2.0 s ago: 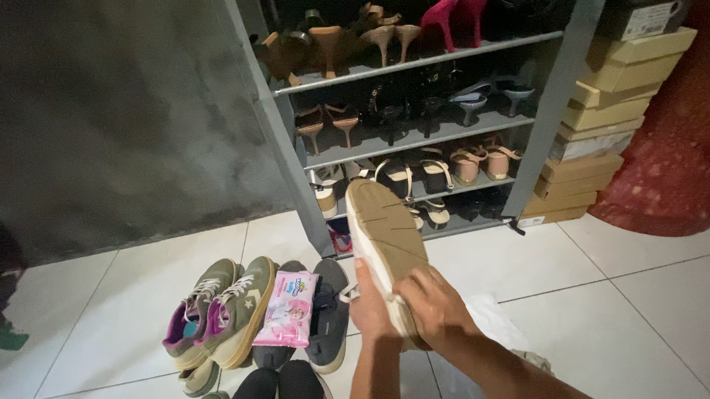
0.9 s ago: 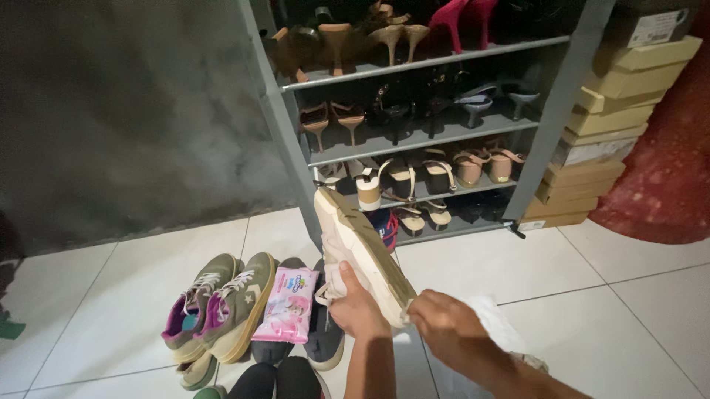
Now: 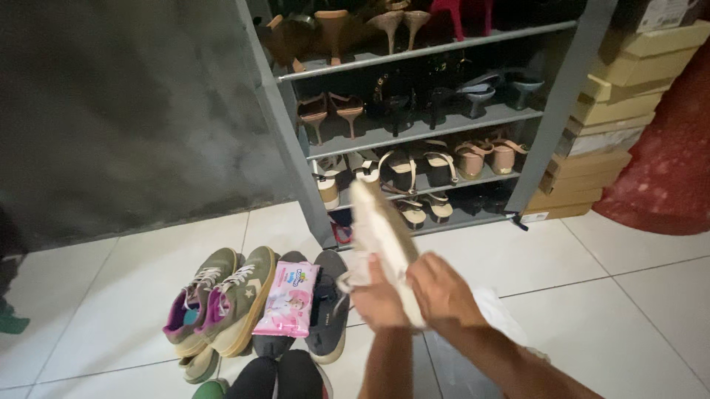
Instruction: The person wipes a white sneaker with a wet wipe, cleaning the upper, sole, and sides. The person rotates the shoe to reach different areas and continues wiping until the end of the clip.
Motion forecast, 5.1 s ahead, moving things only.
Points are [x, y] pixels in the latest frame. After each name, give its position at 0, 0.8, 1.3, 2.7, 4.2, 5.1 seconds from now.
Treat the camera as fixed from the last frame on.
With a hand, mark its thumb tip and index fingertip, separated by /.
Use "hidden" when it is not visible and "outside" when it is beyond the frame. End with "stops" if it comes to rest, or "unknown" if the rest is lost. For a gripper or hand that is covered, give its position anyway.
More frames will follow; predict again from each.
off-white sneaker: [384, 246] [374, 244] [368, 255] [418, 271] [391, 263] [405, 277]
crumpled white wet wipe: hidden [401, 273] [415, 286] [429, 260] hidden [445, 284]
left hand: [373, 256]/[378, 276] [367, 254]/[366, 269] [351, 262]/[347, 286] [401, 263]/[381, 277] [371, 264]/[369, 286] [388, 255]/[390, 267]
right hand: [413, 280]/[414, 277] [407, 274]/[411, 273] [426, 278]/[424, 279] [437, 270]/[435, 261] [413, 312]/[410, 309] [449, 270]/[443, 270]

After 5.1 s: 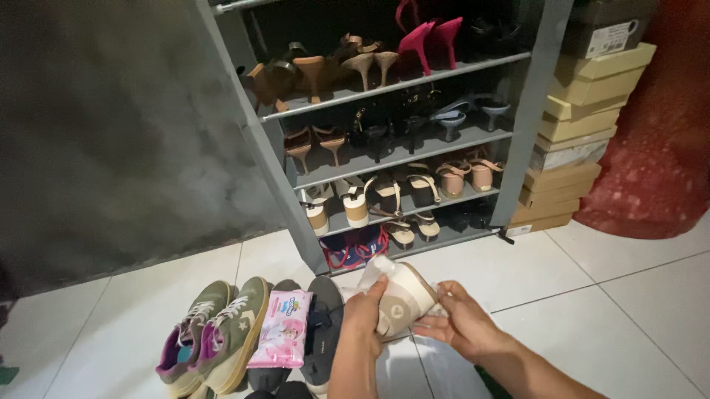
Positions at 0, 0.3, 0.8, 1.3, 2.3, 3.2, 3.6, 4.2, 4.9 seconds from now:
off-white sneaker: [399, 299] [400, 280] [404, 296] [398, 306] [401, 306] [388, 294] [397, 285] [404, 317] [400, 321]
crumpled white wet wipe: [437, 304] [432, 297] [412, 260] [424, 290] [406, 255] [440, 302] [443, 293] [416, 268] [423, 298]
left hand: [381, 279]/[385, 290] [398, 275]/[383, 267] [394, 280]/[391, 275] [359, 276]/[371, 273] [360, 272]/[371, 270] [331, 263]/[351, 257] [357, 253]/[366, 257] [392, 288]/[385, 276] [383, 289]/[379, 279]
right hand: [440, 290]/[434, 290] [437, 282]/[430, 281] [426, 265]/[415, 255] [435, 298]/[425, 287] [415, 266]/[414, 261] [433, 304]/[428, 285] [441, 296]/[430, 297] [421, 274]/[419, 254] [428, 291]/[426, 294]

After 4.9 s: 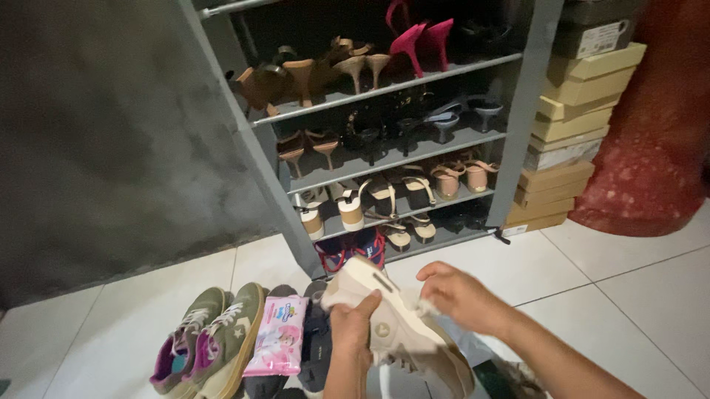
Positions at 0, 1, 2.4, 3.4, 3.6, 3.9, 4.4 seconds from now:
off-white sneaker: [397, 325] [369, 315] [384, 314] [387, 315] [383, 306] [376, 313] [376, 310]
crumpled white wet wipe: [419, 301] [437, 304] [408, 294] [413, 281] [393, 288] [420, 301] [402, 289]
left hand: [379, 293]/[375, 282] [339, 289]/[335, 280] [359, 281]/[353, 272] [356, 282]/[351, 274] [370, 274]/[363, 264] [344, 283]/[333, 276] [346, 279]/[337, 270]
right hand: [425, 294]/[423, 297] [440, 297]/[433, 299] [420, 300]/[411, 293] [421, 273]/[412, 270] [403, 298]/[394, 287] [431, 317]/[418, 309] [412, 295]/[406, 288]

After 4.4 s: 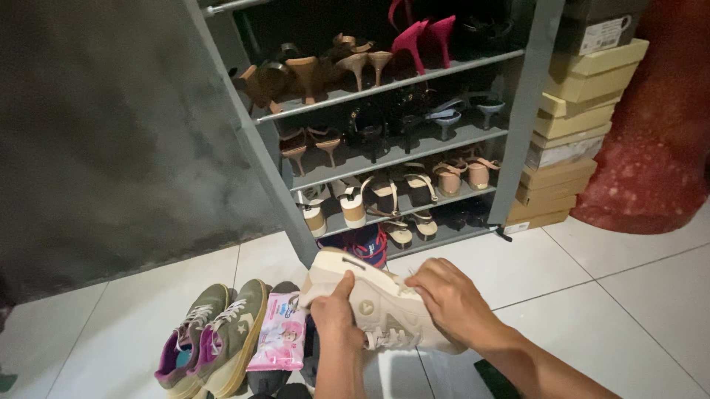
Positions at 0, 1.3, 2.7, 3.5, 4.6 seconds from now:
off-white sneaker: [379, 304] [405, 312] [441, 330] [436, 292] [436, 274]
crumpled white wet wipe: [406, 284] [445, 272] [450, 274] [440, 249] [409, 290]
left hand: [350, 272]/[342, 264] [345, 325]/[366, 326] [428, 342]/[412, 300] [437, 302]/[406, 290] [414, 299]/[401, 290]
right hand: [415, 289]/[410, 283] [439, 300]/[439, 268] [464, 306]/[441, 271] [448, 257]/[445, 245] [419, 305]/[412, 291]

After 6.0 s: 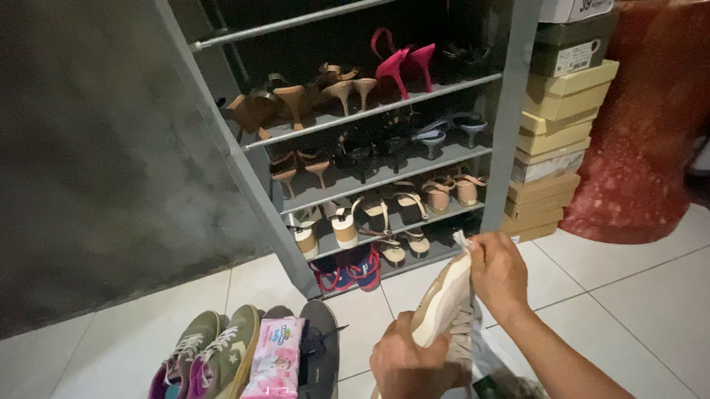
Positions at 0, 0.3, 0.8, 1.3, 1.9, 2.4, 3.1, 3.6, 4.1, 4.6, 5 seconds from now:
off-white sneaker: [446, 316] [419, 304] [441, 318] [418, 321] [446, 314] [450, 320] [422, 309] [417, 317] [419, 320] [424, 332] [423, 320]
crumpled white wet wipe: [463, 242] [458, 246] [451, 253] [405, 300] [474, 246] [467, 246] [423, 261] [419, 283] [414, 306] hidden hidden
left hand: [449, 350]/[424, 319] [433, 327]/[398, 312] [441, 341]/[413, 321] [423, 331]/[401, 313] [447, 367]/[443, 335] [450, 347]/[424, 308] [428, 319]/[400, 310] [417, 326]/[393, 314] [419, 327]/[401, 315] stops
right hand: [471, 246]/[472, 244] [426, 300]/[421, 293] [462, 254]/[465, 254] [414, 303]/[409, 295] [481, 247]/[474, 243] [480, 246]/[473, 245] [434, 267]/[430, 259] [424, 296]/[425, 299] [420, 292]/[420, 294] [417, 309]/[417, 305] [434, 290]/[434, 292]

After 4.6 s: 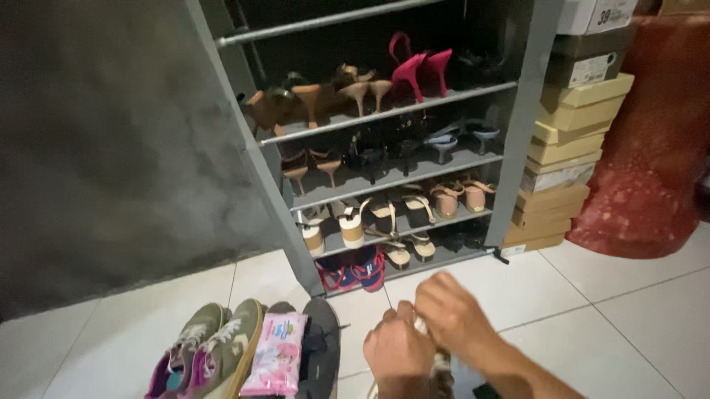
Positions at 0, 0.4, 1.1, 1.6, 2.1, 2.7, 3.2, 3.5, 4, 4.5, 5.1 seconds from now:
off-white sneaker: [427, 335] [427, 322] [417, 325] [419, 319] [432, 321] [435, 319] [425, 321] [416, 321] [401, 339] [382, 332] [393, 343]
crumpled white wet wipe: hidden hidden [412, 299] [425, 292] [437, 286] [441, 276] [443, 268] [439, 268] [416, 257] [407, 300] [379, 292]
left hand: [422, 327]/[409, 318] [426, 330]/[406, 313] [420, 329]/[399, 311] [418, 328]/[393, 311] [435, 328]/[410, 317] [434, 324]/[408, 311] [415, 326]/[405, 298] [397, 310]/[387, 285] [362, 301]/[379, 296] [336, 298]/[356, 290] [368, 304]/[381, 301]
right hand: [422, 310]/[422, 306] [440, 293]/[440, 294] [430, 300]/[421, 291] [435, 301]/[427, 293] [447, 279]/[437, 278] [464, 297]/[455, 299] [451, 275]/[438, 263] [428, 284]/[420, 264] [422, 269]/[406, 252] [417, 296]/[412, 290] [397, 295]/[391, 285]

